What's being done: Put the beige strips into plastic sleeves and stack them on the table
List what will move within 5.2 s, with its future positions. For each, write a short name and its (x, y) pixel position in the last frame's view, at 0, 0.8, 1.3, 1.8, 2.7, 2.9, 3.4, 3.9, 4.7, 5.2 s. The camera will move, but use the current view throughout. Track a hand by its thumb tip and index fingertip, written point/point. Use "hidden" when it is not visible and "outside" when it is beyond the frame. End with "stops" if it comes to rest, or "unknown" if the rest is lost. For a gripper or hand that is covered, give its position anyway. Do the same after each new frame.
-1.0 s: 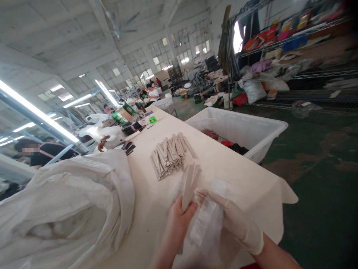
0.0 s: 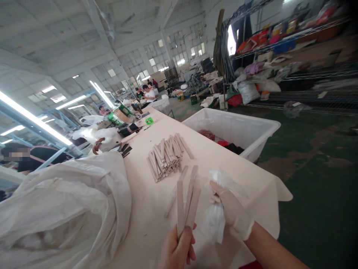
bunch of clear plastic sleeves: (217, 208) (210, 216) (216, 212) (207, 224) (206, 224) (211, 221) (218, 243) (206, 243) (215, 203) (216, 209)
small bunch of beige strips: (186, 211) (185, 208) (178, 209) (183, 205) (189, 193) (192, 197) (200, 209) (194, 194) (194, 217) (193, 216)
left hand: (190, 226)/(195, 229) (195, 220)/(195, 227) (188, 223)/(183, 231) (185, 216)/(185, 223) (192, 208)/(191, 215) (190, 210)/(190, 218) (176, 217)/(187, 211) (180, 208)/(189, 202) (191, 223)/(203, 231) (199, 225)/(199, 233)
right hand: (209, 183)/(210, 191) (200, 199)/(202, 214) (203, 189)/(193, 200) (199, 195)/(198, 206) (200, 197)/(195, 205) (202, 196)/(198, 208) (204, 208)/(211, 222) (196, 254)/(197, 260) (204, 181)/(194, 192) (199, 196)/(191, 211)

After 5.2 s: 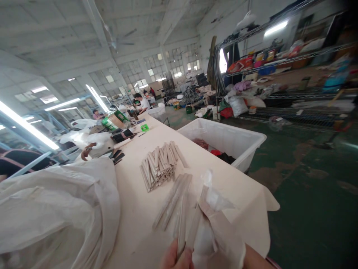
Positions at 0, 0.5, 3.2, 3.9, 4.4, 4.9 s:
bunch of clear plastic sleeves: (209, 220) (205, 223) (204, 228) (202, 232) (201, 236) (199, 240)
small bunch of beige strips: (186, 228) (177, 222) hidden hidden hidden hidden
left hand: (192, 238)/(192, 248) (187, 238)/(183, 251) (183, 243)/(184, 237) (175, 248)/(177, 243) (181, 251)/(182, 246) (173, 255)/outside
right hand: (193, 206)/(184, 222) (190, 207)/(181, 211) (200, 196)/(195, 203) (197, 203)/(196, 208) unknown

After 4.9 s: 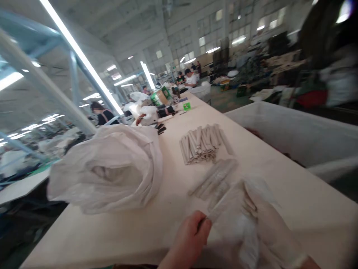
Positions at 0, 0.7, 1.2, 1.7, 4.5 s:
bunch of clear plastic sleeves: (241, 220) (247, 219) (245, 214) (247, 224) (234, 208)
left hand: (210, 218)/(209, 230) (216, 213)/(213, 223) (218, 196)/(218, 205) (234, 201)/(233, 192) (211, 192)/(213, 190)
right hand: (228, 204)/(224, 202) (242, 191)/(239, 199) (237, 194)/(235, 202) (234, 198)/(233, 208) (233, 183)/(239, 193)

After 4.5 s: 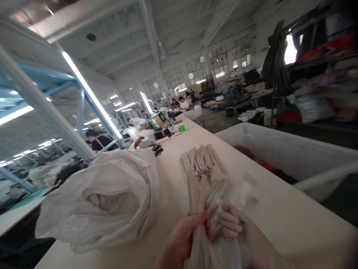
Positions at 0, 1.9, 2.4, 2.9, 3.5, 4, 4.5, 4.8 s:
bunch of clear plastic sleeves: (229, 232) hidden (259, 239) (248, 254) (245, 258) (245, 263) (253, 243) (245, 244)
large bunch of beige strips: (199, 217) (211, 228) (208, 233) (208, 227) (210, 229) (214, 223) (216, 203) (224, 207)
left hand: (206, 215)/(209, 214) (225, 247)/(217, 247) (218, 253)/(213, 253) (221, 240)/(217, 246) (222, 244)/(218, 244) (227, 244)/(219, 248) (218, 213)/(215, 215) (227, 218)/(225, 217)

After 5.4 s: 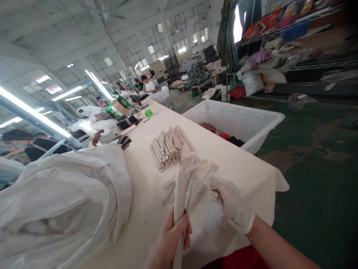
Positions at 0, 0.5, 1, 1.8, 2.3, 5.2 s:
bunch of clear plastic sleeves: (214, 209) (212, 208) (205, 223) (210, 211) hidden hidden
large bunch of beige strips: (180, 209) (185, 200) (181, 192) (187, 182) (197, 182) (198, 191)
left hand: (189, 211)/(188, 218) (191, 213)/(188, 216) (187, 209)/(184, 211) (188, 192)/(186, 195) (201, 196)/(200, 194) (200, 199)/(198, 202)
right hand: (209, 176)/(212, 189) (202, 183)/(204, 188) (196, 193)/(194, 199) (207, 180)/(208, 191) unknown

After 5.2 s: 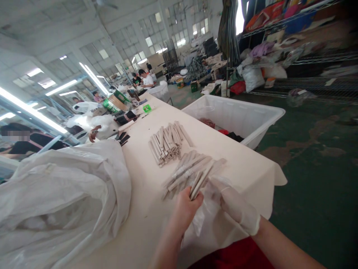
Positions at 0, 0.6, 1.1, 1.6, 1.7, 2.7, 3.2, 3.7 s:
bunch of clear plastic sleeves: hidden (219, 206) (218, 197) (209, 216) (219, 210) (220, 207) (215, 210) (208, 222)
large bunch of beige strips: (198, 187) (181, 195) (192, 205) (180, 198) (175, 204) (182, 182) (207, 195) (192, 184)
left hand: (200, 195)/(198, 198) (186, 191)/(191, 198) (197, 208)/(204, 217) (189, 206)/(185, 216) (189, 211)/(184, 220) (182, 187)/(182, 185) (214, 207)/(211, 204) (197, 190)/(195, 195)

